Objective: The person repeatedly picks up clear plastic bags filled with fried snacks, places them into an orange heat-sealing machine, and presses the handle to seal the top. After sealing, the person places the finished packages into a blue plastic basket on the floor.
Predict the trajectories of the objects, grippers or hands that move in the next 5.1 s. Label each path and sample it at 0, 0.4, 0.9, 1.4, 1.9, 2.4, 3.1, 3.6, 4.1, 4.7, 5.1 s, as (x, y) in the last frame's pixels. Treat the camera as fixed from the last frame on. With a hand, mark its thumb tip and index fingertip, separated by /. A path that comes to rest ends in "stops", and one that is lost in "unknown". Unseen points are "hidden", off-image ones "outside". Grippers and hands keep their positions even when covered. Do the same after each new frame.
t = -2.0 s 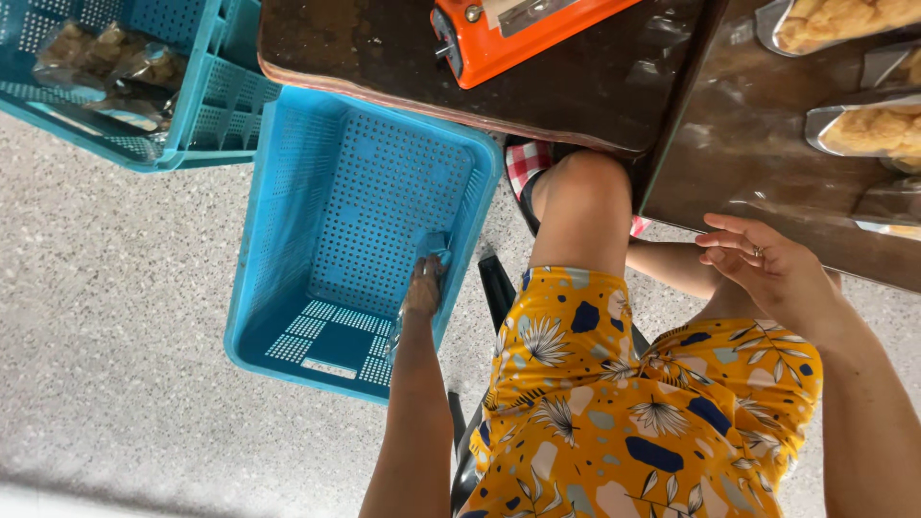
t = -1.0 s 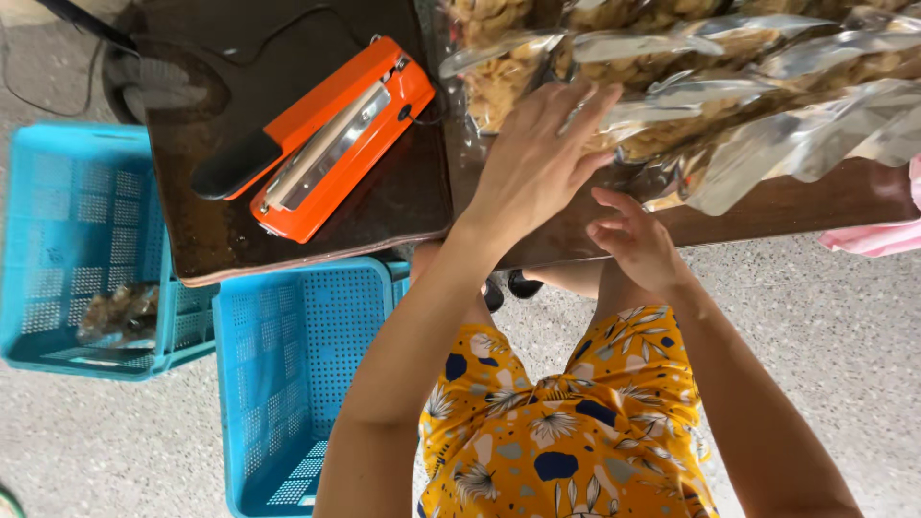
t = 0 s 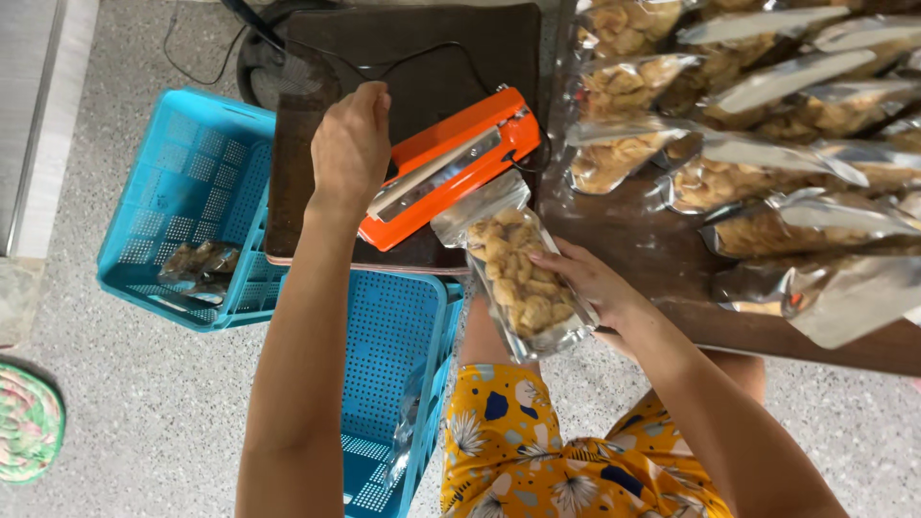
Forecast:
orange heat sealer: (446, 165) (459, 176) (464, 176) (465, 173) (462, 174) (461, 173) (459, 171) (454, 170) (440, 180) stops
clear bag of fried snacks: (515, 269) (479, 245) (476, 242) (475, 242) (476, 242) (477, 241) (475, 240) (477, 245) (521, 318) (353, 347) (419, 372)
left hand: (386, 102)/(381, 98) (383, 118)/(370, 135) (387, 126)/(379, 150) (388, 131)/(384, 151) (386, 134)/(389, 148) (390, 136)/(395, 151) (391, 136)/(396, 147) (394, 122)/(389, 133) (464, 242)/(458, 215) (301, 363)/(300, 333) (408, 351)/(407, 338)
right hand: (538, 256)/(523, 245) (475, 213)/(466, 219) (466, 204)/(456, 217) (466, 204)/(460, 215) (463, 208)/(457, 216) (464, 208)/(457, 217) (466, 209)/(461, 218) (474, 216)/(465, 222) (515, 322)/(508, 281) (465, 344)/(458, 314) (536, 344)/(539, 320)

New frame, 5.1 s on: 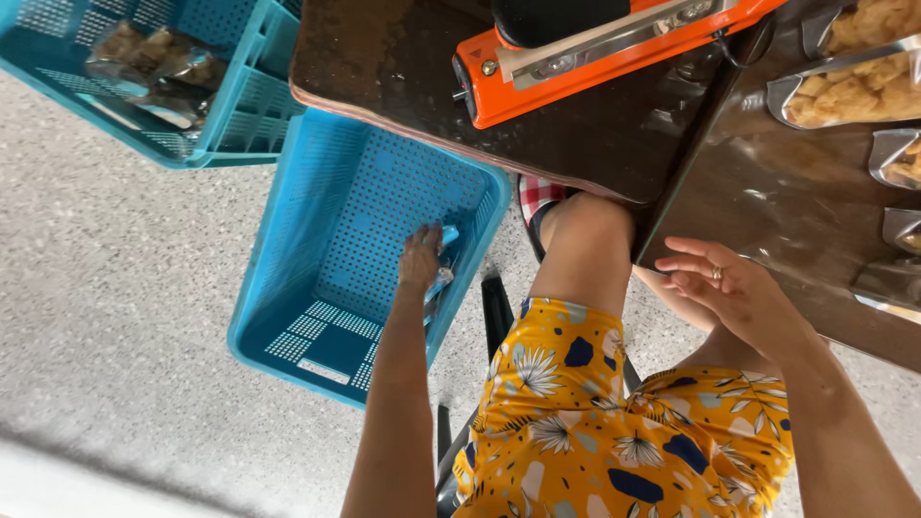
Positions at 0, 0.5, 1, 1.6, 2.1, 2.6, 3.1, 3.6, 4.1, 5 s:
orange heat sealer: (604, 46) (604, 46) (604, 46) (604, 46) (604, 46) outside outside outside (597, 4) (595, 4)
clear bag of fried snacks: (436, 259) (447, 255) hidden hidden hidden (464, 278) stops
clear bag of fried snacks: (888, 292) (888, 292) (888, 292) outside (707, 212) (579, 162) (552, 129) stops
left hand: (438, 238)/(437, 223) (450, 262)/(461, 242) (464, 186)/(478, 200) outside outside/(897, 170) outside outside outside outside outside
right hand: (677, 278)/(669, 245) (700, 286)/(687, 256) (760, 303)/(749, 267) outside outside/(903, 246) (769, 170)/(698, 161) (703, 87)/(645, 96) (711, 83)/(650, 96) (702, 94)/(646, 98) (700, 91)/(645, 101)

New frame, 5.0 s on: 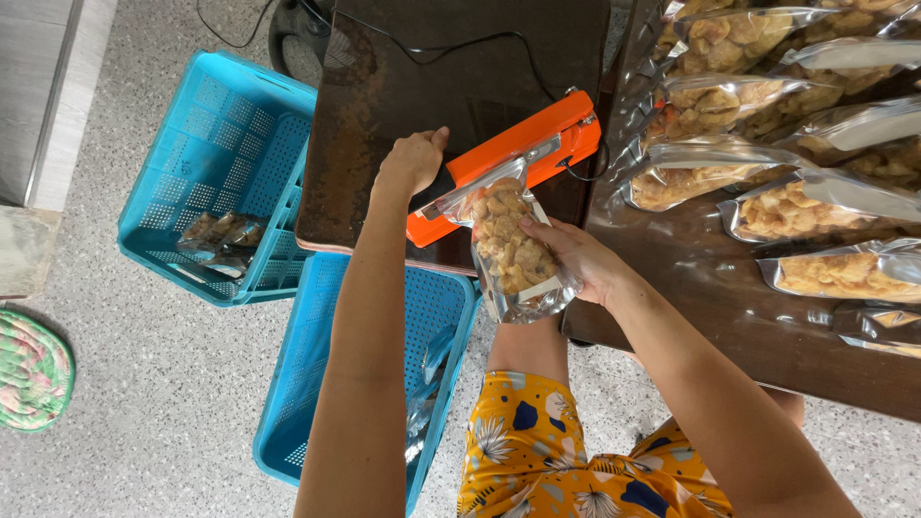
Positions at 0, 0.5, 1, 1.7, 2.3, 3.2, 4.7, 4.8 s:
clear bag of fried snacks: (511, 240) (512, 240) (519, 249) (444, 355) (427, 316) hidden (429, 363) (429, 363)
clear bag of fried snacks: (884, 328) (884, 328) (884, 328) (884, 328) (884, 328) (884, 328) (597, 313) (568, 302)
left hand: (441, 127)/(441, 137) (442, 127)/(441, 138) (449, 96)/(444, 100) (380, 341)/(393, 342) (419, 312)/(419, 296) (425, 292)/(433, 299) (539, 199)/(546, 193) (471, 140)/(470, 135)
right hand: (527, 221)/(512, 226) (527, 223)/(511, 228) (539, 238)/(521, 241) (495, 372)/(475, 309) (562, 332)/(559, 306) (646, 324)/(640, 299) (657, 354)/(640, 318) (625, 320)/(596, 310)

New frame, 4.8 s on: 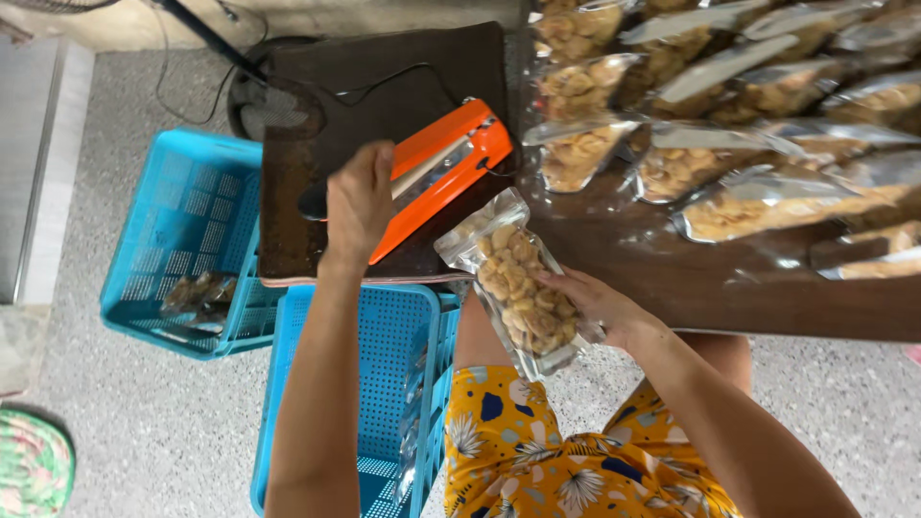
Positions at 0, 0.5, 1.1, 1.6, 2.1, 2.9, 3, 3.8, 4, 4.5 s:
clear bag of fried snacks: (518, 285) (436, 230) (425, 224) (424, 226) (422, 227) (422, 227) (423, 227) (436, 285) (436, 325) (339, 331)
left hand: (383, 153)/(387, 151) (360, 148)/(347, 151) (364, 148)/(359, 161) (360, 151)/(365, 164) (363, 153)/(368, 167) (365, 154)/(372, 164) (365, 154)/(372, 165) (384, 222)/(385, 193) (394, 288)/(402, 268) (321, 345)/(322, 334)
right hand: (542, 275)/(527, 277) (457, 216)/(439, 233) (445, 205)/(429, 221) (445, 209)/(430, 226) (445, 210)/(428, 224) (446, 210)/(430, 225) (446, 209)/(431, 224) (476, 270)/(451, 269) (455, 319)/(448, 297) (458, 275)/(460, 263)

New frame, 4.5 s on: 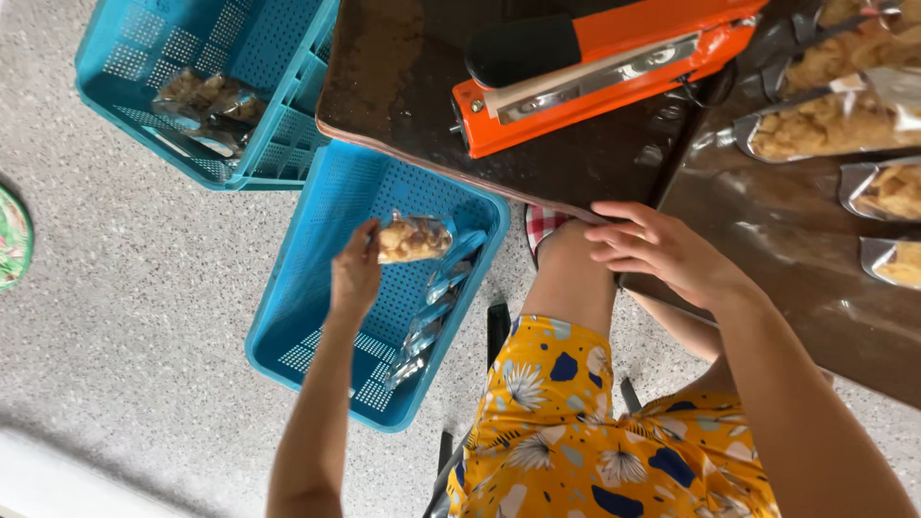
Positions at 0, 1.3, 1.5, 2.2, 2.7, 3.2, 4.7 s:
clear bag of fried snacks: (413, 353) (413, 353) (413, 353) (436, 339) (432, 348) (442, 335) hidden
clear bag of fried snacks: (413, 239) (462, 251) (474, 233) stops
left hand: (375, 240)/(376, 226) (471, 219)/(462, 210) (440, 223)/(454, 234) (445, 264)/(446, 285) (416, 273)/(425, 285) (425, 255)/(443, 293) (867, 270)/(869, 274)
right hand: (613, 233)/(599, 210) (677, 243)/(663, 238) (693, 244)/(679, 233) (713, 251)/(695, 236) (709, 254)/(692, 240) (715, 256)/(697, 243) outside

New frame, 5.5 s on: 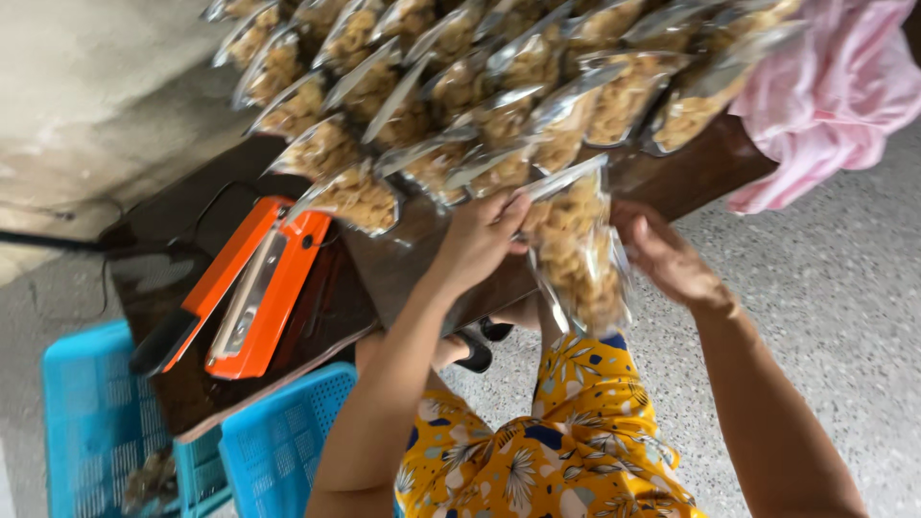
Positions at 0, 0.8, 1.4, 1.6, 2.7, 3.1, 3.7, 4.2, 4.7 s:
orange heat sealer: (252, 288) (252, 301) (269, 291) (271, 290) (271, 290) (275, 289) (274, 289) (253, 290) (195, 317)
clear bag of fried snacks: (578, 252) (336, 348) (284, 340) (283, 338) (284, 338) (283, 338) (285, 337) (284, 340) (310, 407)
left hand: (527, 207)/(531, 210) (136, 296)/(133, 300) (169, 308)/(173, 320) (173, 310)/(183, 324) (179, 311)/(197, 317) (189, 307)/(203, 310) (189, 307)/(203, 310) (162, 301)/(168, 299) (221, 397)/(217, 376)
right hand: (641, 227)/(610, 202) (325, 335)/(330, 328) (263, 323)/(268, 328) (258, 323)/(263, 328) (257, 324)/(263, 329) (255, 325)/(262, 330) (260, 323)/(265, 328) (263, 326)/(267, 329) (288, 420)/(293, 389)

